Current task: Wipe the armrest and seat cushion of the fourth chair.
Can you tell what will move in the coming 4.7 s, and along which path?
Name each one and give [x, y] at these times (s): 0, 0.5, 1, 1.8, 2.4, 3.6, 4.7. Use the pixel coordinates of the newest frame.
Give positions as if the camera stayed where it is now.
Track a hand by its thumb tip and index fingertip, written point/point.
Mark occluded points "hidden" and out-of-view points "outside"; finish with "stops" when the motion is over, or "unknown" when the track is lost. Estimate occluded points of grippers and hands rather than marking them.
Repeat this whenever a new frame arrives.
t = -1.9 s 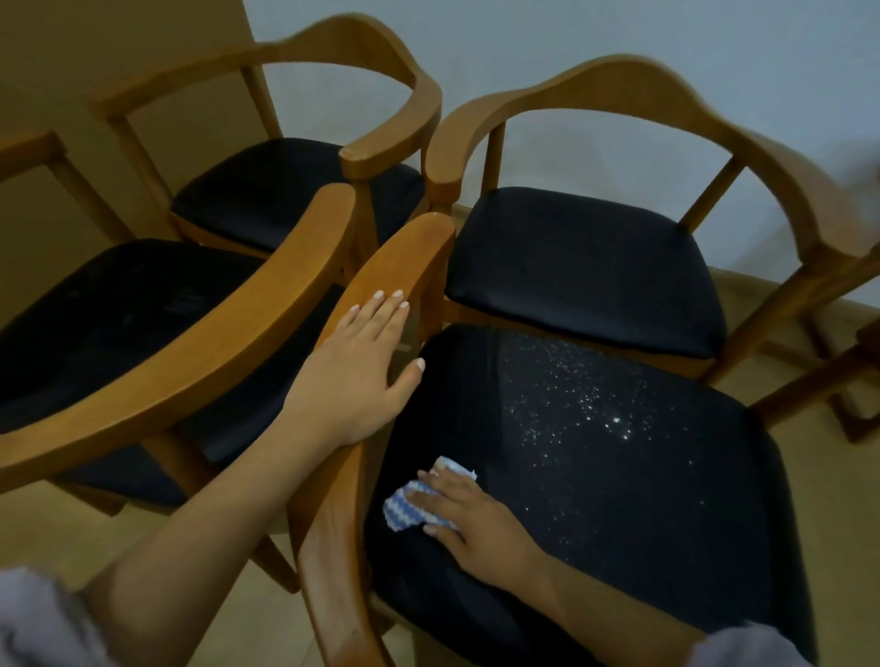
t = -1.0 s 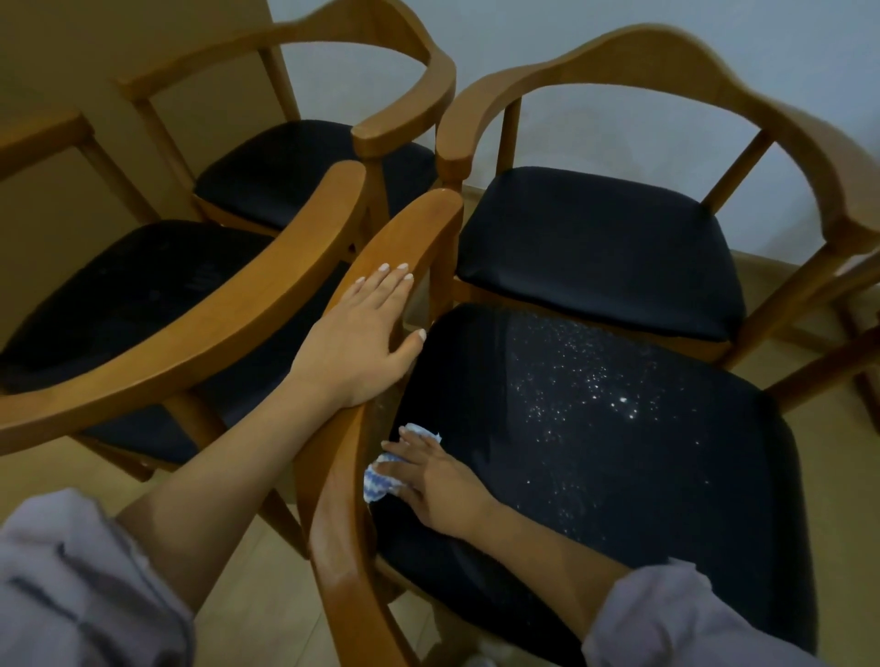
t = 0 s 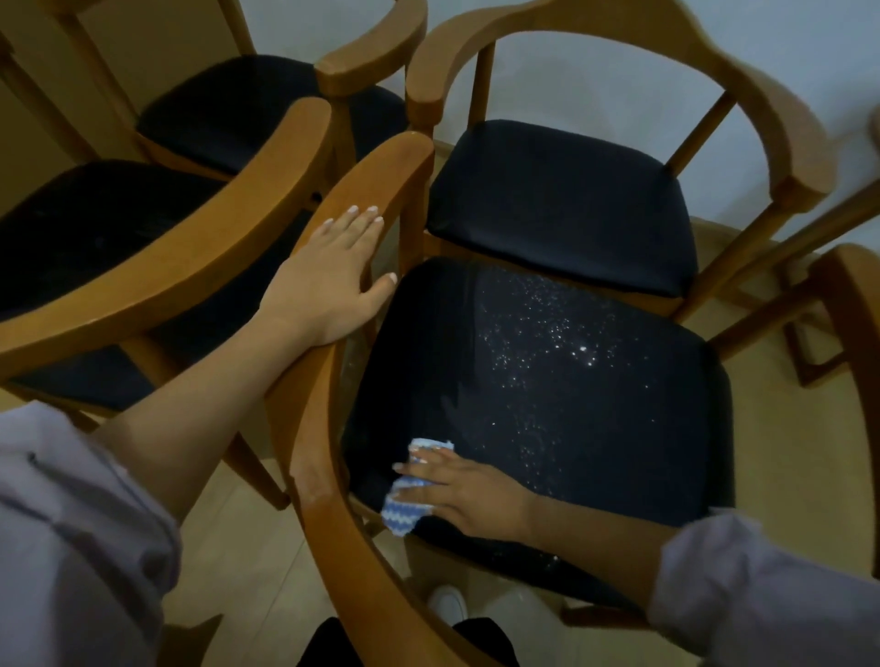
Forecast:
blue and white zigzag cloth: [417, 485] [393, 481] [448, 514] [499, 527] [431, 469] [499, 424] [504, 381]
right hand: [426, 499]/[397, 482] [399, 504]/[377, 473] [460, 530]/[433, 512] [506, 538]/[476, 519] [433, 483]/[413, 458] [496, 441]/[489, 403] [493, 395]/[496, 361]

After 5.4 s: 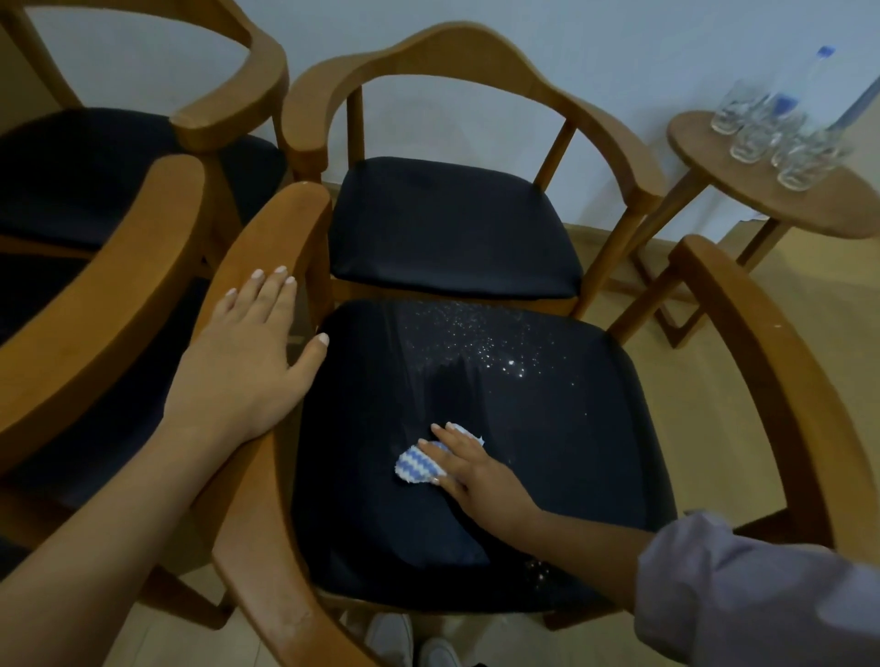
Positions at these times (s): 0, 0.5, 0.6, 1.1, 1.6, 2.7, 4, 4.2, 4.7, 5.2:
blue and white zigzag cloth: [437, 455] [433, 365] [434, 355] [434, 354] [465, 435] [481, 312] [441, 333] [438, 304] [430, 299] [410, 394]
left hand: [327, 326]/[292, 262] [327, 327]/[294, 259] [328, 329]/[295, 259] [330, 329]/[294, 257] [325, 324]/[292, 259] [321, 327]/[291, 247] [325, 329]/[289, 247] [332, 326]/[291, 247] [328, 329]/[289, 242] [320, 328]/[287, 254]
right hand: [432, 474]/[419, 435] [426, 374]/[426, 345] [427, 364]/[428, 337] [426, 365]/[423, 340] [455, 456]/[448, 415] [476, 320]/[477, 297] [440, 339]/[434, 314] [435, 306]/[434, 288] [427, 302]/[425, 285] [404, 408]/[398, 375]

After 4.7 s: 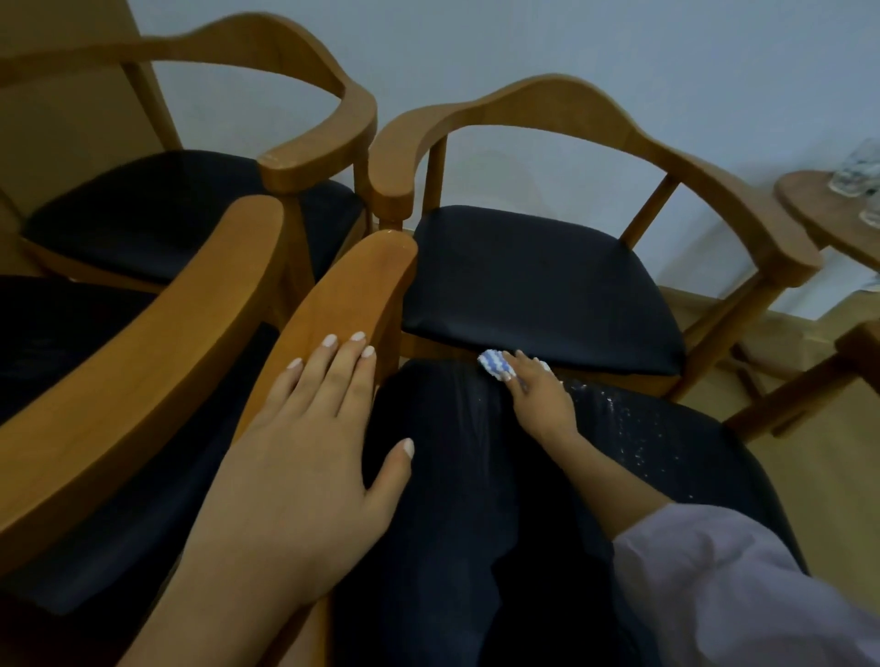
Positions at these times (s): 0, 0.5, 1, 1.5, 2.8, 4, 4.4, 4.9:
blue and white zigzag cloth: [510, 366] [488, 490] [480, 439] [463, 354] [541, 463] [611, 479] [615, 478] [628, 456]
left hand: [422, 434]/[380, 307] [413, 434]/[372, 319] [414, 434]/[369, 358] [403, 433]/[361, 378] [415, 438]/[377, 317] [414, 409]/[380, 318] [430, 405]/[383, 311] [419, 427]/[355, 414]
right hand: [507, 370]/[504, 349] [478, 509]/[474, 463] [480, 453]/[468, 409] [464, 357]/[459, 334] [540, 480]/[534, 437] [603, 492]/[605, 449] [604, 491]/[607, 449] [619, 470]/[631, 430]

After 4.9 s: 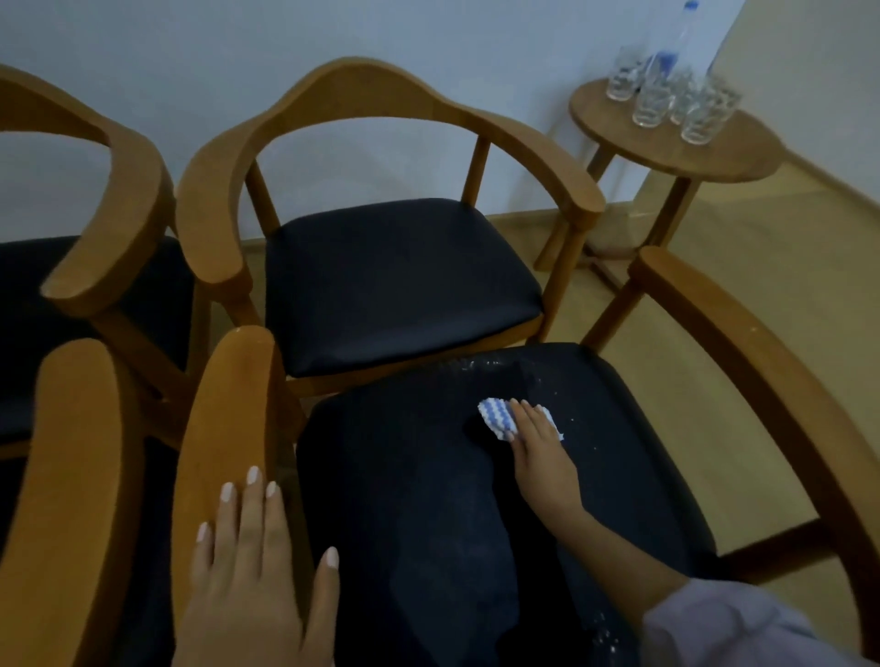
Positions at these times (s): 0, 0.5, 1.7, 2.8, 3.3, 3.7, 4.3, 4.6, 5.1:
blue and white zigzag cloth: [517, 419] [530, 439] [533, 457] [545, 435] [573, 381] [567, 390] [519, 438] [531, 408] [550, 354]
left hand: [337, 530]/[279, 523] [332, 566]/[265, 536] [450, 469]/[426, 432] [440, 565]/[412, 463] [445, 547]/[423, 450] [439, 557]/[422, 446] [435, 571]/[419, 454] [450, 548]/[431, 428] [442, 578]/[428, 460]
right hand: [514, 433]/[513, 397] [526, 455]/[528, 415] [513, 470]/[524, 436] [529, 436]/[543, 411] [562, 384]/[575, 361] [555, 397]/[566, 371] [508, 456]/[513, 418] [525, 423]/[529, 385] [548, 359]/[548, 337]

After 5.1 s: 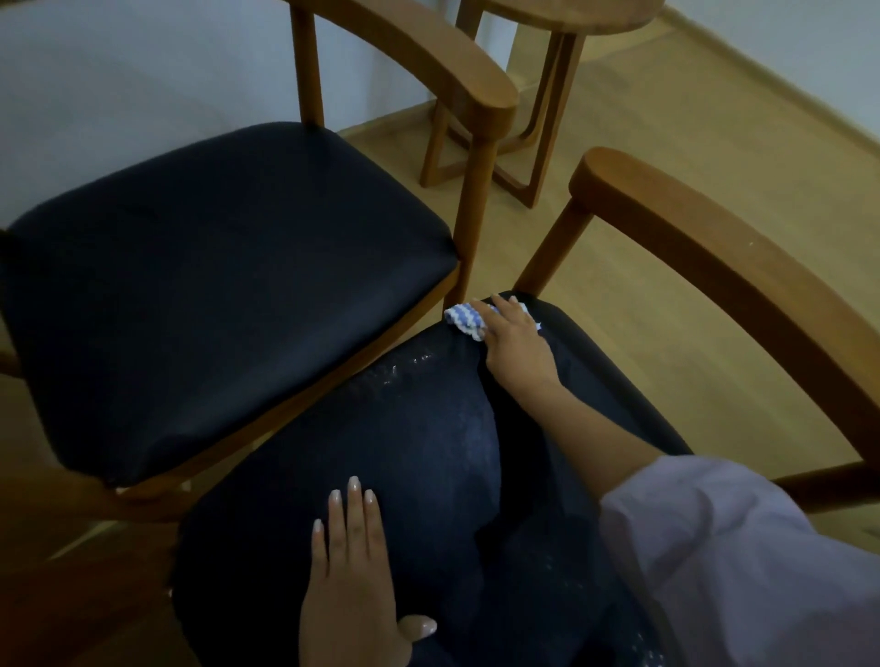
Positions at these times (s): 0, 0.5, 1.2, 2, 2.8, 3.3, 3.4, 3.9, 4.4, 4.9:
blue and white zigzag cloth: [487, 319] [463, 384] [423, 421] [412, 357] [399, 410] [382, 359] [395, 354] [529, 340] [534, 385] [526, 534]
left hand: outside/[376, 515] [445, 618]/[366, 483] [436, 605]/[359, 486] [435, 604]/[359, 487] [435, 605]/[359, 486] [434, 606]/[361, 485] [435, 607]/[362, 485] [436, 609]/[361, 487] stops
right hand: [487, 328]/[478, 296] [457, 401]/[446, 361] [427, 438]/[405, 398] [405, 368]/[395, 339] [406, 425]/[380, 394] [385, 366]/[368, 337] [399, 359]/[381, 332] [534, 357]/[528, 324] [526, 401]/[526, 365] [516, 562]/[517, 511]

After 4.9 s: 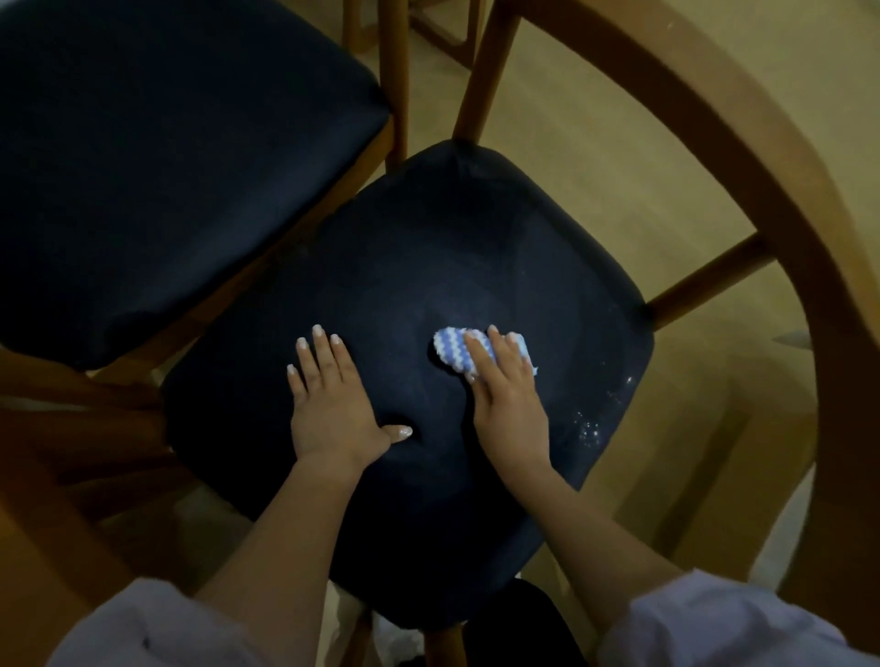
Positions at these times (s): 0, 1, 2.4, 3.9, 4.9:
blue and white zigzag cloth: [481, 352] [555, 232] [594, 276] [558, 396] [624, 363]
left hand: [414, 424]/[329, 334] [416, 418]/[327, 334] [416, 419]/[329, 334] [460, 420]/[401, 328] [458, 418]/[402, 329]
right hand: [475, 376]/[472, 335] [553, 244]/[554, 208] [593, 288]/[602, 254] [544, 410]/[557, 375] [621, 386]/[648, 359]

